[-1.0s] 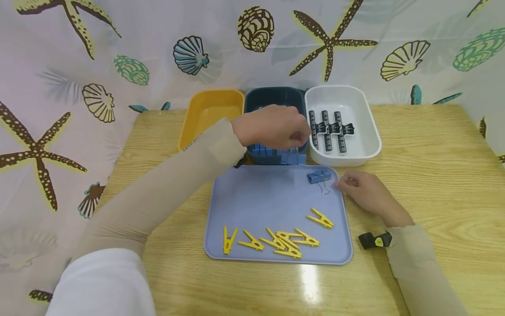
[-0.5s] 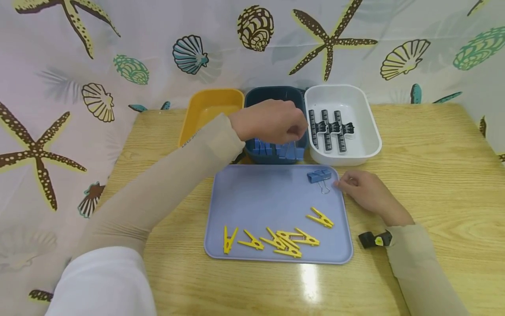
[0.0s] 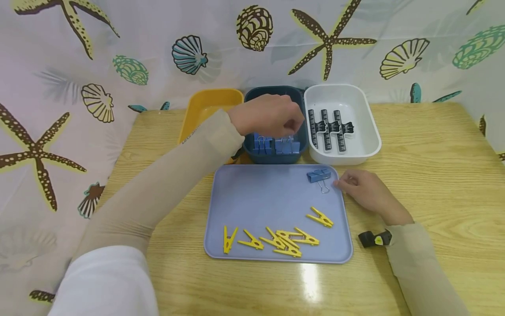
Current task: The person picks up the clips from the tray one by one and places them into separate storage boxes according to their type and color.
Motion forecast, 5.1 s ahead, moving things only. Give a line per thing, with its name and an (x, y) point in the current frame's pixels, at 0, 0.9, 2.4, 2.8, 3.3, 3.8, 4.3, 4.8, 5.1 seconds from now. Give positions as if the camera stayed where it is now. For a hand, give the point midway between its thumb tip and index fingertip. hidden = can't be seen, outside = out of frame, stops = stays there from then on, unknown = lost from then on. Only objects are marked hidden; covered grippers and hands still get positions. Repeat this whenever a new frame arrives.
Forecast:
blue binder clip: (287, 147) (285, 139) (284, 129) (285, 125) (285, 119) (285, 117) stops
left hand: (293, 134) (290, 127) (287, 117) (287, 114) (288, 109) (287, 105) stops

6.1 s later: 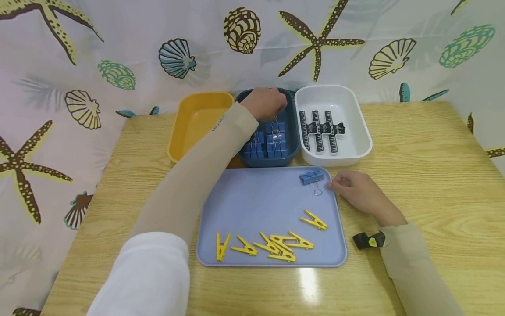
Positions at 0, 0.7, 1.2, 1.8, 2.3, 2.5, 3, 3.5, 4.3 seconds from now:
left hand: (276, 116) (277, 118) (276, 118) (274, 119) (274, 116) (275, 116) (274, 119) (276, 126) (285, 140)

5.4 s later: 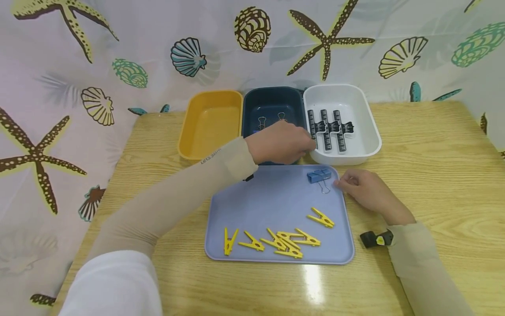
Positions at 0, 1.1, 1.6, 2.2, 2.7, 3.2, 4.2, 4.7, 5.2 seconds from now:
blue binder clip: (319, 176) (319, 176) (322, 178) (319, 180) (308, 184) (302, 190) (302, 192) (286, 193) (274, 183)
left hand: (307, 153) (325, 173) (327, 177) (326, 178) (319, 177) (311, 176) (303, 181) (291, 185) (280, 176)

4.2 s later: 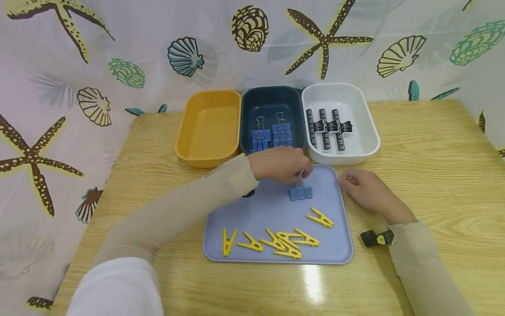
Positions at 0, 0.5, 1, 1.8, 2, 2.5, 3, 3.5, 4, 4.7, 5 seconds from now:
blue binder clip: (301, 192) (284, 193) (273, 184) (269, 163) (268, 157) (265, 138) (264, 120) (259, 110) (259, 124) stops
left hand: (302, 181) (289, 185) (279, 176) (273, 155) (271, 149) (268, 129) (264, 109) (258, 100) (261, 113) (257, 116) (255, 123)

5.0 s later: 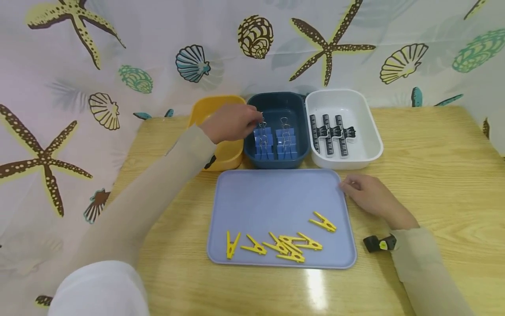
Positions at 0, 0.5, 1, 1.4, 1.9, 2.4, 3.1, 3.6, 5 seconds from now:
yellow clothespin: (324, 223) (324, 223) (324, 223) (324, 223) (324, 223) (324, 223) (324, 223) (324, 223) (318, 210)
left hand: (260, 128) (252, 149) (243, 162) (239, 173) (225, 181) (218, 185) (220, 191) stops
right hand: (338, 186) (339, 189) (338, 192) (337, 193) (338, 193) (338, 193) (333, 192) (318, 211) (312, 207)

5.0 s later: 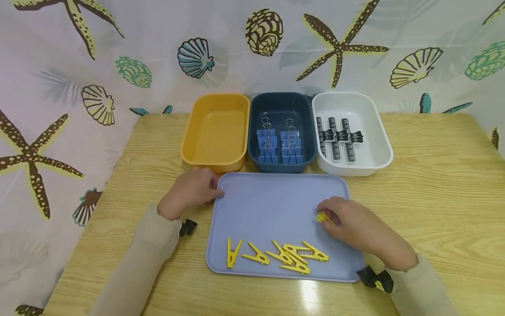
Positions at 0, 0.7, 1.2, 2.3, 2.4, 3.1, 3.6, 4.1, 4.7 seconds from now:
yellow clothespin: (324, 217) (326, 212) (326, 211) (316, 205) (315, 204) (303, 196) (295, 192) (288, 187) (277, 185)
right hand: (318, 214) (324, 206) (324, 205) (313, 198) (312, 198) (301, 191) (291, 187) (284, 182) (272, 179)

